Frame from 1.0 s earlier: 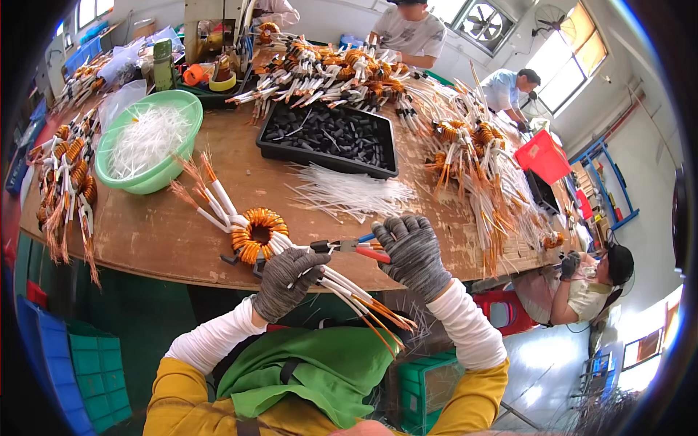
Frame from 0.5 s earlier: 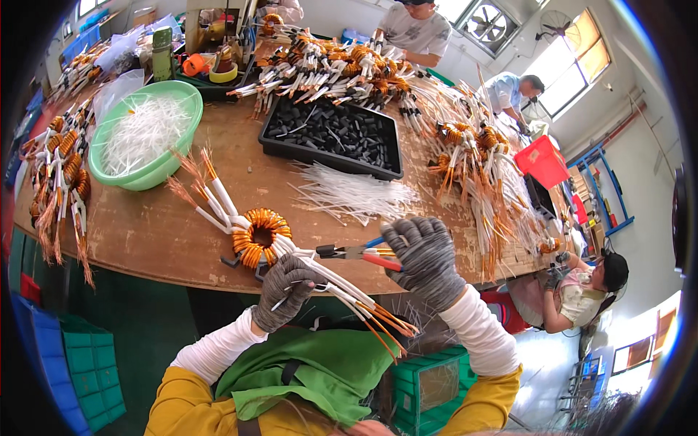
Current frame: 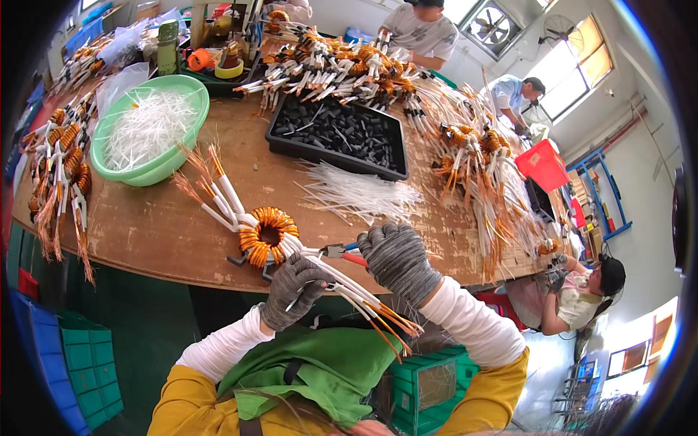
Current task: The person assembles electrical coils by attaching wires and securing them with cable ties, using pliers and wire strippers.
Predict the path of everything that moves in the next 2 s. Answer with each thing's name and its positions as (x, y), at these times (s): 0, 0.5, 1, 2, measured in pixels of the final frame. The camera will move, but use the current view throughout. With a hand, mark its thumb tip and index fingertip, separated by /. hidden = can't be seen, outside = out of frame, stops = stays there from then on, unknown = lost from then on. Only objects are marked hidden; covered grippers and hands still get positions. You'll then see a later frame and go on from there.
red and blue handled cutting pliers: (347, 252) (375, 280) (372, 284) (448, 245)
white cable tie offcut: (293, 302) (303, 280) (298, 269) hidden
left hand: (331, 284)/(330, 278) (335, 262)/(333, 261) (328, 252)/(328, 256) (199, 122)/(190, 114)
right hand: (369, 255)/(371, 238) (401, 292)/(397, 254) (388, 295)/(388, 269) (455, 257)/(462, 238)

